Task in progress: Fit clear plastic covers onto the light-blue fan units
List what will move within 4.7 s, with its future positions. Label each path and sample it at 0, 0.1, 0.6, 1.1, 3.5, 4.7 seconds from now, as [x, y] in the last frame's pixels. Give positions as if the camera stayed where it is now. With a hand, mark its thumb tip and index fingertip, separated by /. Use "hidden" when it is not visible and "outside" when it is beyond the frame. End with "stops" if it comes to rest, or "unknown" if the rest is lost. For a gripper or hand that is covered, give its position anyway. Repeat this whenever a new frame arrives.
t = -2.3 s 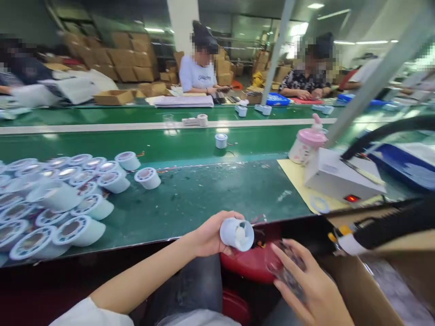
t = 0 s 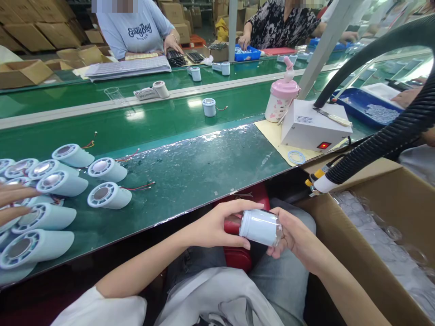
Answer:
light-blue fan unit: [259, 227] [259, 228] [257, 228] [259, 226] [213, 102] [213, 102]
light-blue fan unit: [107, 169] [107, 169] [107, 169] [107, 169] [206, 211] [248, 217]
clear plastic cover: hidden hidden hidden hidden [253, 227] [260, 221]
left hand: [253, 252]/[263, 207] [252, 253]/[264, 208] [253, 253]/[265, 212] [254, 249]/[264, 205] [207, 188]/[216, 198] [249, 237]/[254, 198]
right hand: [275, 211]/[265, 222] [275, 210]/[264, 223] [269, 210]/[254, 239] [267, 245]/[266, 217] [250, 232]/[241, 210] [263, 235]/[256, 215]

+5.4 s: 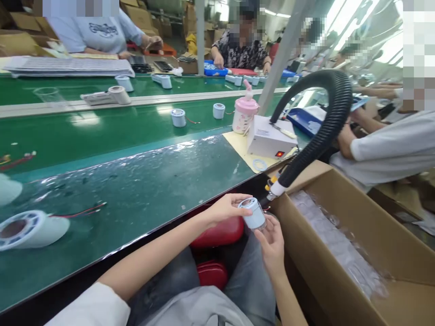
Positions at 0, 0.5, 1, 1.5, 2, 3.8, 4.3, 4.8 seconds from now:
light-blue fan unit: [252, 213] [260, 207] [249, 223] [236, 247] [232, 249] hidden [165, 123] [165, 123]
clear plastic cover: [260, 221] [265, 215] [261, 232] [250, 249] [244, 252] hidden hidden hidden
light-blue fan unit: [33, 229] [33, 229] [33, 229] [33, 229] [33, 229] hidden hidden [35, 246]
left hand: [255, 217]/[254, 199] [266, 205]/[266, 195] [244, 240]/[250, 206] [227, 279]/[244, 228] [223, 283]/[241, 228] unknown
right hand: [256, 229]/[263, 217] [263, 220]/[270, 211] [255, 243]/[261, 223] [250, 260]/[246, 234] [250, 238]/[242, 237] [313, 195]/[301, 195] unknown

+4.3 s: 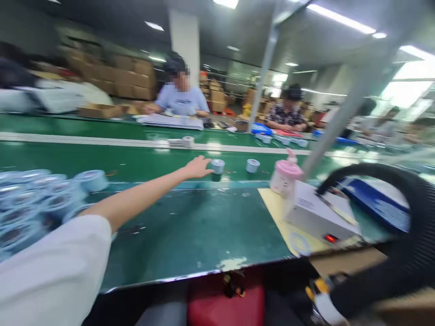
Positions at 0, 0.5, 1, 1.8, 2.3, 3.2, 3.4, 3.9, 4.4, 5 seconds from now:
light-blue fan unit: hidden [101, 244] [189, 325] outside outside outside outside outside outside outside
left hand: [207, 172]/[205, 166] [110, 249]/[103, 226] [211, 293]/[208, 309] outside/[250, 305] outside/[252, 308] outside/[262, 319] outside/[260, 323] outside/[256, 324] outside/[267, 297] outside/[308, 307]

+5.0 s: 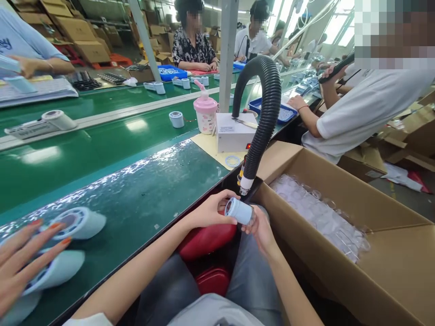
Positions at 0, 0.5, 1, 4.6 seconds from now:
light-blue fan unit: [239, 211] [226, 244] [223, 255] hidden
clear plastic cover: [248, 216] [255, 242] [256, 251] hidden
left hand: [238, 227]/[240, 201] [225, 269]/[238, 244] [219, 285]/[230, 276] [170, 229]/[183, 224]
right hand: [253, 205]/[245, 211] [256, 222]/[247, 232] [259, 228]/[248, 233] [220, 274]/[214, 251]

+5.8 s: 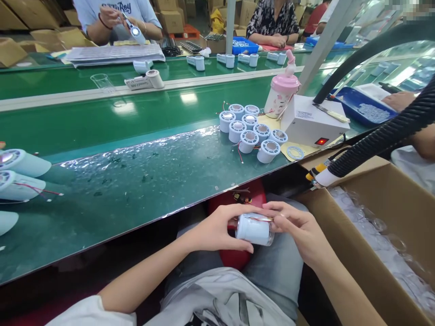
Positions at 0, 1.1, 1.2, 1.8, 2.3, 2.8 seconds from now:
light-blue fan unit: [254, 228] [254, 233] [257, 225] [297, 191] [291, 201] [283, 204]
clear plastic cover: [265, 231] [267, 235] [269, 229] [303, 199] [306, 208] [308, 216]
left hand: [255, 254]/[264, 212] [250, 265]/[261, 208] [254, 249]/[260, 199] [309, 185]/[303, 181] [292, 206]/[285, 189] [286, 221]/[301, 203]
right hand: [269, 223]/[269, 231] [271, 231]/[265, 219] [274, 224]/[268, 213] [316, 197]/[302, 194] [317, 199]/[306, 199] [322, 200]/[300, 207]

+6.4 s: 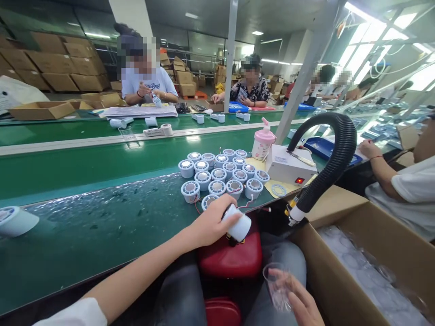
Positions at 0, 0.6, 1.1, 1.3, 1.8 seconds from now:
light-blue fan unit: [237, 223] [254, 259] [256, 258] [255, 264] [257, 270]
clear plastic cover: [279, 286] [274, 272] [267, 264] [268, 272] [271, 278]
left hand: [244, 216]/[240, 212] [264, 287]/[262, 249] [259, 282]/[262, 244] [258, 292]/[264, 246] [256, 308]/[267, 248]
right hand: [280, 288]/[265, 274] [266, 272]/[268, 281] [270, 282]/[267, 257] [269, 294]/[267, 265] [272, 296]/[269, 262]

